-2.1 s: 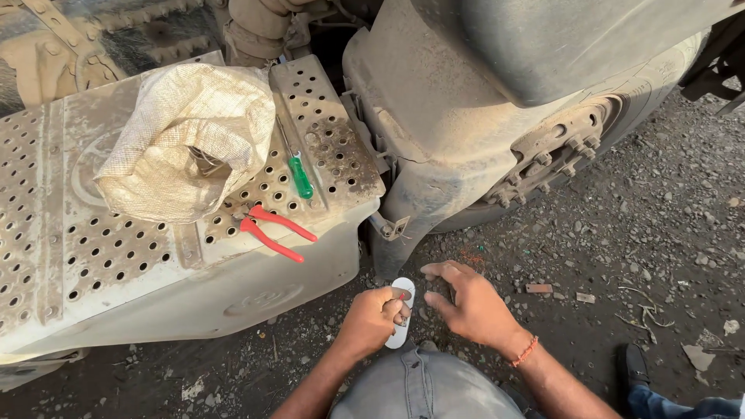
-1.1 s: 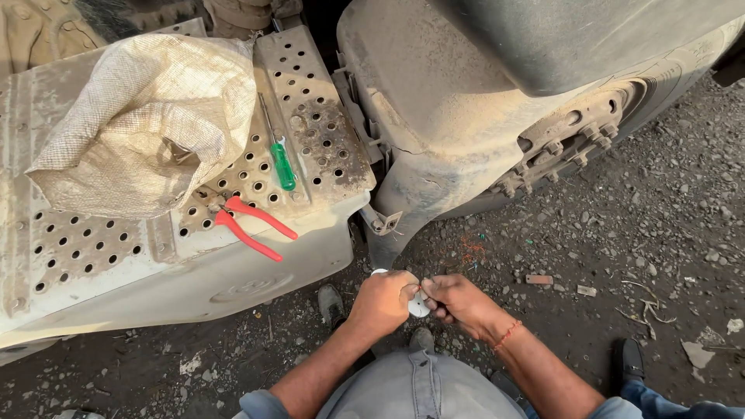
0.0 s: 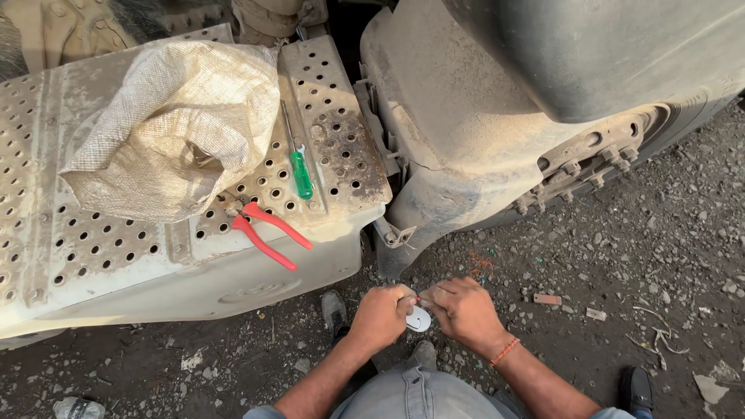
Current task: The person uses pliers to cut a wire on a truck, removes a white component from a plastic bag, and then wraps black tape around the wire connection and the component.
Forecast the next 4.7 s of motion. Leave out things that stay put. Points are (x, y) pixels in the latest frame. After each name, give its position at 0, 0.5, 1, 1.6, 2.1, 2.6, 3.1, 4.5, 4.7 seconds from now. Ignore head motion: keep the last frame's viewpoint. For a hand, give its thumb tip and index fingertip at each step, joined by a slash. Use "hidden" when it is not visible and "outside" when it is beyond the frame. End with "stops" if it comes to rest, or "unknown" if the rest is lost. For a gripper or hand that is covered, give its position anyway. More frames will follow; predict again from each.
white oval marker light with wires: (416, 318) (410, 307) (407, 285) (410, 275) (411, 274) (409, 272) stops
left hand: (416, 300)/(414, 302) (407, 284)/(407, 283) (404, 271)/(403, 268) (405, 253)/(406, 252) (408, 252)/(409, 252) (407, 246)/(410, 254) (406, 251)/(410, 250) (401, 254)/(405, 248) (402, 256)/(406, 249)
right hand: (426, 305)/(429, 299) (418, 254)/(426, 245) (416, 244)/(420, 243) (413, 252)/(412, 253) (412, 256)/(412, 256) (417, 257)/(417, 246) (417, 251)/(419, 248) stops

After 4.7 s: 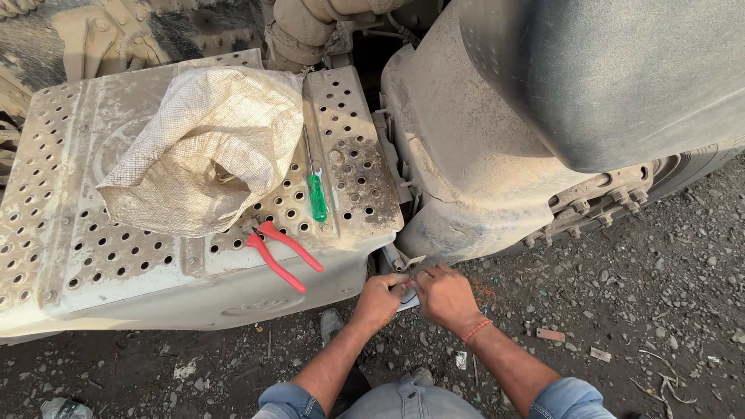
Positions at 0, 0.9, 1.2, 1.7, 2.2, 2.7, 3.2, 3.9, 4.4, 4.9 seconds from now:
white oval marker light with wires: (407, 298) (406, 299) (404, 301) (416, 292) (415, 283) (409, 300) stops
red-handled pliers: (270, 246) (270, 246) (270, 246) (270, 246) (317, 271) (455, 331) (456, 296) (447, 317) (454, 300) (449, 320)
right hand: (415, 283)/(421, 281) (411, 280)/(410, 286) (414, 286)/(416, 279) (314, 289)/(323, 251) (356, 327)/(343, 302) (466, 378)/(459, 354) (484, 323)/(468, 302) (467, 345)/(451, 331) (480, 330)/(466, 306) (468, 345)/(460, 343)

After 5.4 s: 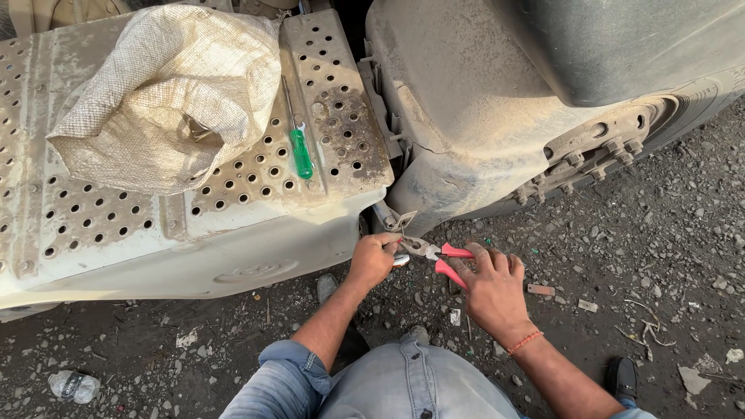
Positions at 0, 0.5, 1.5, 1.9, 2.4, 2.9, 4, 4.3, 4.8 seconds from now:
red-handled pliers: (447, 258) (445, 277) (435, 273) (427, 272) (429, 274) (441, 274) (328, 142) (333, 148) (333, 148)
left hand: (398, 244)/(402, 236) (396, 244)/(402, 237) (397, 246)/(395, 246) stops
right hand: (471, 284)/(452, 259) (461, 304)/(452, 302) (448, 311)/(442, 293) (439, 309)/(438, 295) (450, 306)/(440, 299) (451, 310)/(443, 292) (344, 189)/(342, 171) (416, 244)/(413, 238) (407, 245)/(407, 245)

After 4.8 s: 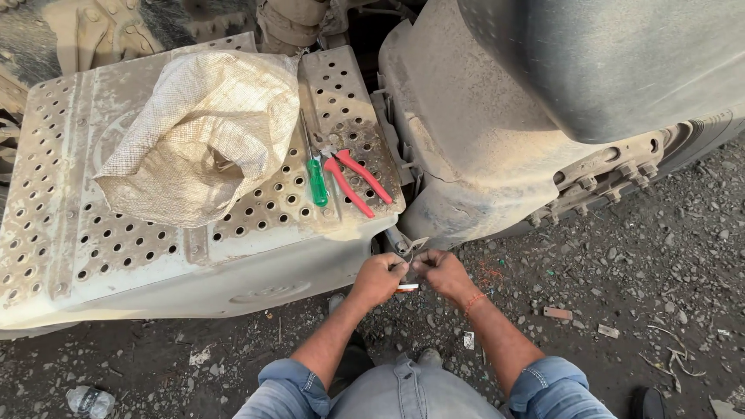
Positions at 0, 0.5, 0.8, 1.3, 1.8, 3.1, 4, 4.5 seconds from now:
white oval marker light with wires: (405, 287) (413, 291) (416, 290) (415, 274) (419, 269) (405, 265) stops
crumpled patterned cloth rag: hidden hidden hidden hidden hidden outside (347, 269) (368, 302)
left hand: (406, 266)/(403, 271) (408, 280)/(407, 278) (403, 263)/(407, 266) (412, 258)/(411, 261) (406, 259)/(408, 264) outside outside/(214, 417) outside
right hand: (413, 266)/(413, 265) (412, 256)/(406, 262) (412, 269)/(411, 262) (422, 266)/(424, 259) (427, 286)/(426, 273) outside (355, 250)/(371, 240) (393, 269)/(406, 253)

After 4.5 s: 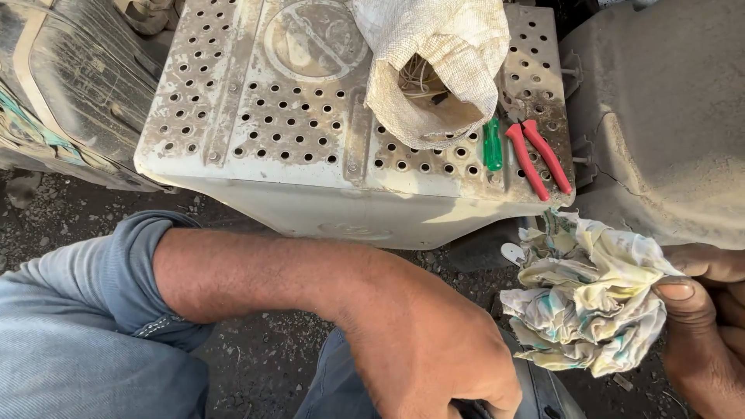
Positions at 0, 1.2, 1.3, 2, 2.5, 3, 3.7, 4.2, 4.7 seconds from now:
white woven plastic sack: (433, 64) (433, 64) (433, 64) (439, 57) (462, 27) (453, 49) (457, 47) (458, 82) (458, 82)
roll of black tape: hidden hidden hidden hidden hidden hidden hidden (528, 280) (592, 313)
left hand: outside outside/(479, 399) (479, 380)/(479, 367) (428, 98)/(424, 4) (411, 30)/(405, 16) outside (442, 13)/(438, 23) (549, 280)/(560, 236) (604, 299)/(600, 292)
right hand: (669, 276)/(661, 262) (538, 294)/(520, 275) (516, 304)/(496, 282) (447, 127)/(445, 117) (530, 27)/(540, 45) (457, 57)/(453, 31) (436, 36)/(439, 28) (531, 298)/(536, 276) (581, 331)/(578, 308)

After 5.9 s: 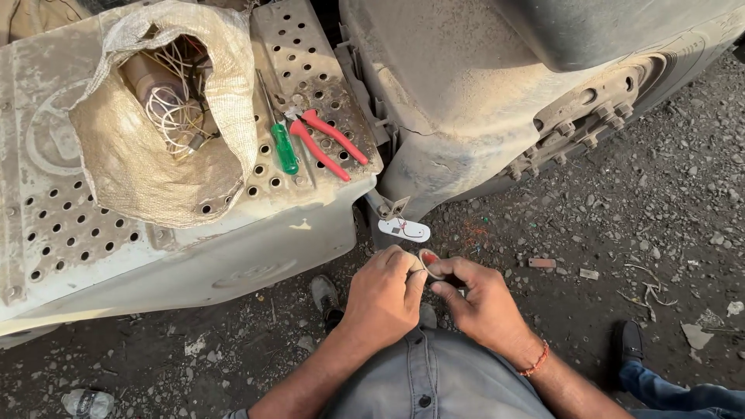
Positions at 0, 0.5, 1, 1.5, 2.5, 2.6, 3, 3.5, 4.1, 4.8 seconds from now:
white oval marker light with wires: (404, 229) (404, 229) (408, 233) (414, 238) (417, 244) (417, 242) (417, 241) (418, 245) (410, 250) hidden
roll of black tape: (428, 265) (433, 292) (461, 271) (446, 222) (442, 227) (442, 228) (436, 224) (423, 225) (416, 232) (393, 243)
left hand: (421, 275)/(412, 273) (422, 284)/(419, 285) (405, 235)/(405, 225) (403, 227)/(409, 228) (404, 232)/(411, 227) (404, 233)/(411, 228) (412, 231)/(409, 227) (405, 231)/(408, 230) (399, 234)/(402, 233) (400, 247)/(402, 242)
right hand: (435, 288)/(433, 270) (433, 303)/(423, 283) (450, 275)/(452, 265) (438, 231)/(441, 213) (437, 237)/(438, 216) (437, 239)/(438, 217) (430, 232)/(431, 221) (421, 229)/(420, 220) (413, 237)/(413, 230) (398, 249)/(388, 237)

